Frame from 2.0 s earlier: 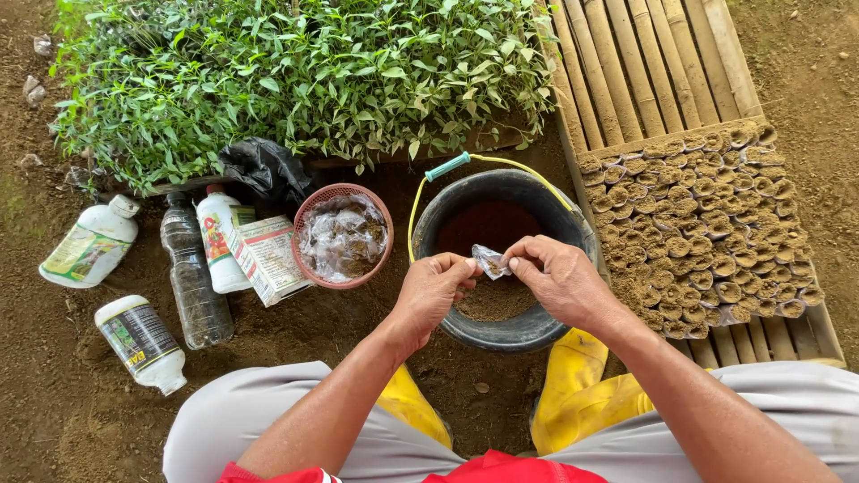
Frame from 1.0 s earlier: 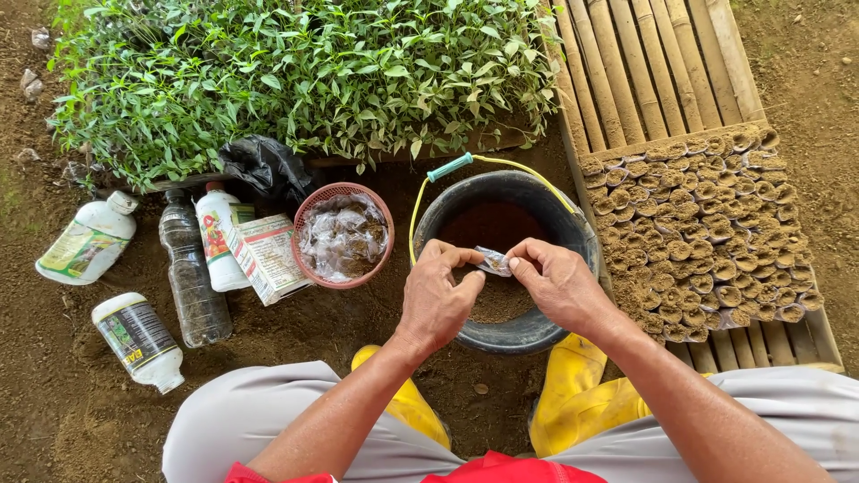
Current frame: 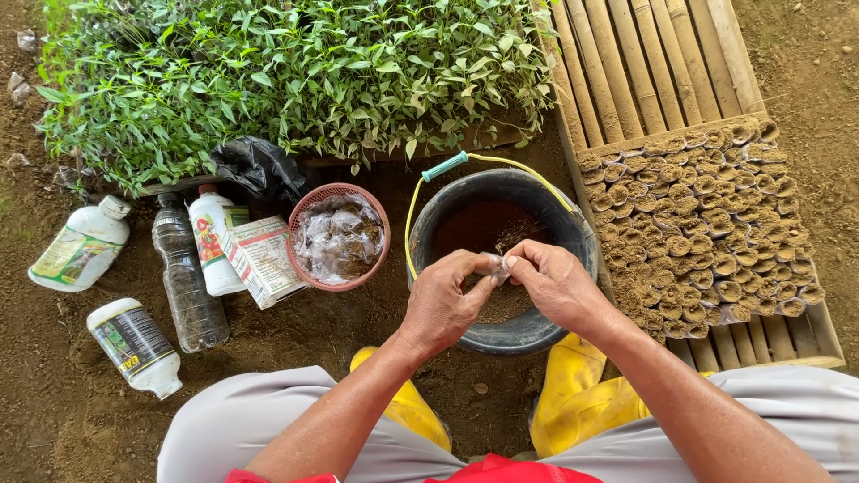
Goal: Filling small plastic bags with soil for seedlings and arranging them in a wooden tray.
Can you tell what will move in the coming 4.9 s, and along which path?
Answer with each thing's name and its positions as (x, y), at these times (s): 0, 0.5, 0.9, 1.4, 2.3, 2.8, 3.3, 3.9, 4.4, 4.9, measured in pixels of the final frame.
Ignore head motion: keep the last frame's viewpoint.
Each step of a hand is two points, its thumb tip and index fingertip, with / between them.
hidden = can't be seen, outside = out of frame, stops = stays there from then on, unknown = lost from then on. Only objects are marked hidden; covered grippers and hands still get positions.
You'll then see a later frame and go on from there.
small clear plastic seedling bag: (495, 268) (493, 270) (493, 269) (495, 266) (492, 259) (458, 247) (451, 249) (470, 259) stops
left hand: (494, 280)/(500, 273) (486, 265)/(492, 269) (487, 263)/(495, 263) (484, 265)/(493, 255) (488, 266)/(490, 250) (463, 265)/(462, 243) (455, 270)/(457, 253) (467, 286)/(472, 279) (463, 281)/(473, 269) (466, 281)/(474, 263)
right hand: (513, 260)/(504, 277) (502, 260)/(500, 264) (510, 256)/(504, 263) (512, 250)/(507, 258) (508, 257)/(503, 258) (482, 288)/(504, 288) (465, 259)/(462, 267) (494, 190)/(486, 222) (492, 201)/(489, 233) (493, 209)/(482, 216)

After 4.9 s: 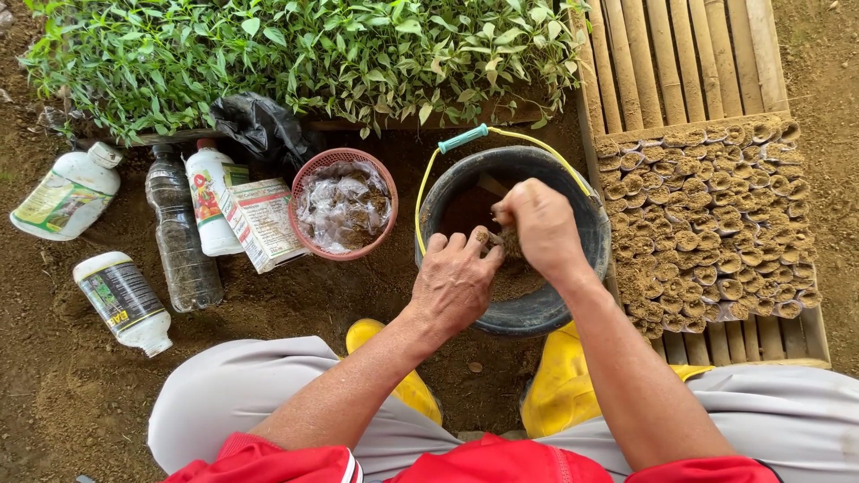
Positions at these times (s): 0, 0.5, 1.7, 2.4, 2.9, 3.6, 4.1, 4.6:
small clear plastic seedling bag: (489, 241) (483, 235) (486, 232) (484, 235) (481, 224) (487, 235) (491, 248) (494, 249)
left hand: (482, 268)/(492, 251) (478, 253)/(494, 239) (504, 254)/(500, 222) (502, 257)/(505, 219) (494, 246)/(495, 206) (500, 258)/(502, 223) (508, 267)/(505, 247) (512, 267)/(507, 246)
right hand: (521, 197)/(507, 203) (486, 253)/(471, 231) (521, 222)/(502, 231) (523, 222)/(484, 233) (479, 258)/(490, 248) (553, 167)/(543, 200) (524, 172)/(521, 220) (520, 187)/(529, 236)

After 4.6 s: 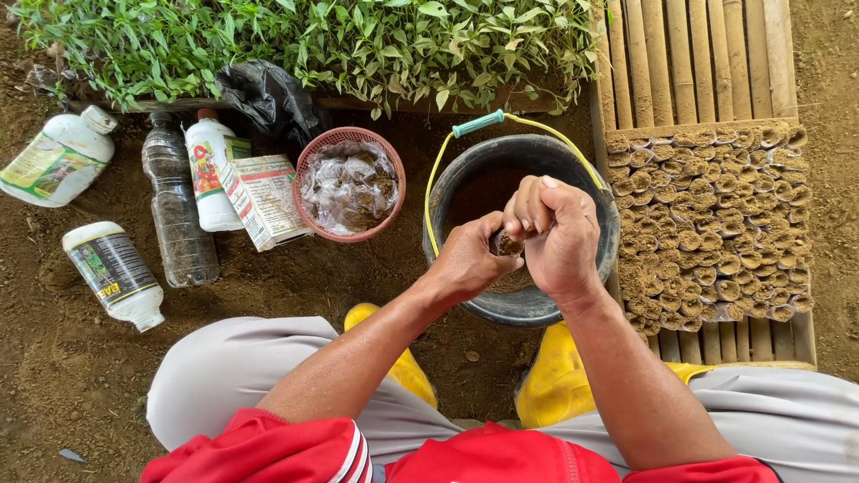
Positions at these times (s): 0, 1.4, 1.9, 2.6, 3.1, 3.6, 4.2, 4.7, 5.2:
small clear plastic seedling bag: (505, 243) (493, 223) (492, 225) (498, 226) (495, 230) (498, 227) (526, 218) outside (776, 356)
left hand: (522, 262)/(518, 241) (509, 244)/(511, 210) (509, 249)/(515, 213) (511, 251)/(514, 210) (507, 252)/(511, 215) (507, 248)/(511, 198) (498, 254)/(500, 185) (506, 241)/(499, 188) (505, 260)/(499, 207)
right hand: (544, 181)/(548, 230) (538, 202)/(507, 212) (481, 286)/(489, 282) (556, 211)/(516, 214) (546, 218)/(500, 228) (539, 240)/(504, 204) (536, 230)/(539, 206) outside (770, 362)/(769, 368)

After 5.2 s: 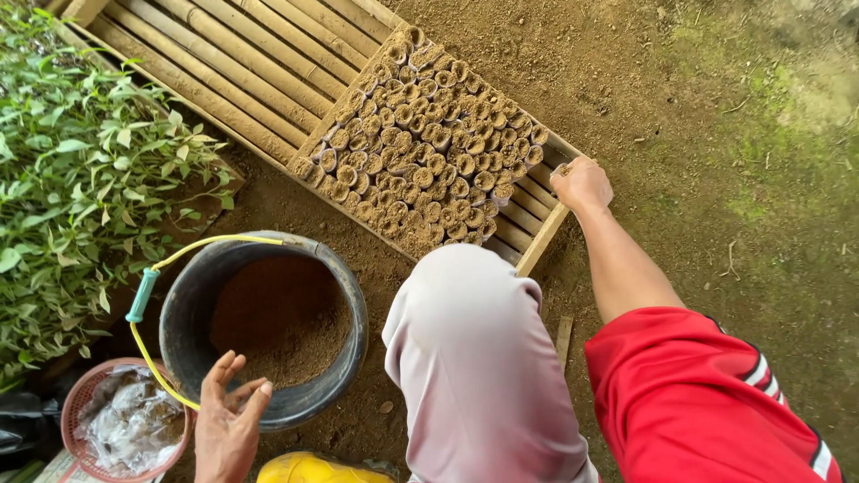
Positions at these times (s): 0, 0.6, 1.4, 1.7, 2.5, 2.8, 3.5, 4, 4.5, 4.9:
small clear plastic seedling bag: (561, 172) (567, 155) hidden hidden hidden hidden hidden hidden hidden (435, 218)
small clear plastic seedling bag: hidden hidden hidden hidden hidden hidden hidden (108, 390) (209, 333) (215, 350)
crumpled clear plastic seedling bag: hidden hidden hidden hidden hidden hidden hidden (154, 368) (281, 322) (316, 326)
left hand: (267, 393)/(228, 357) (284, 399)/(247, 369) (290, 387)/(269, 364) (279, 395)/(274, 368) (158, 410)/(164, 406) (163, 383)/(140, 389) (158, 384)/(164, 381) (121, 395)/(119, 388) (217, 362)/(213, 340) (194, 428)/(173, 391)
right hand: (561, 180)/(568, 183) (562, 156)/(575, 157) (564, 153)/(564, 163) (513, 160)/(524, 125) (307, 258)/(280, 219) (313, 247)/(287, 208) (324, 240)/(294, 204) (328, 235)/(302, 200) (289, 260)/(265, 221) (300, 285)/(303, 280)

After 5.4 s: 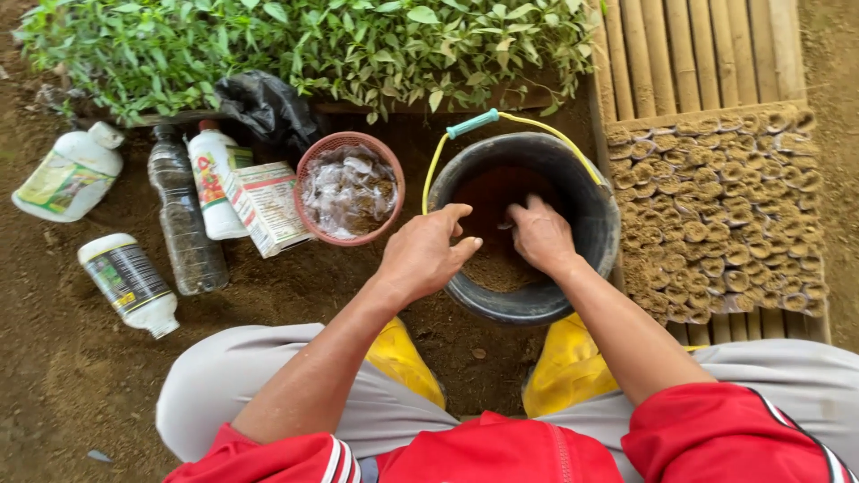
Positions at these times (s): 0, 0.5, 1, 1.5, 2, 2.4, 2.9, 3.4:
small clear plastic seedling bag: (507, 221) (506, 221) (502, 225) (504, 219) (495, 224) (500, 216) (497, 215) (497, 206)
left hand: (471, 244)/(465, 212) (491, 229)/(489, 228) (487, 222)/(488, 224) (493, 228)/(494, 224) (483, 227)/(474, 226) (488, 224)/(490, 220) (485, 217)/(492, 211) (492, 219)/(494, 202)
right hand: (519, 226)/(515, 216) (510, 225)/(506, 232) (508, 215)/(505, 226) (511, 210)/(508, 222) (504, 214)/(500, 221) (509, 209)/(504, 213) (509, 211)/(503, 213) (511, 210)/(500, 206)

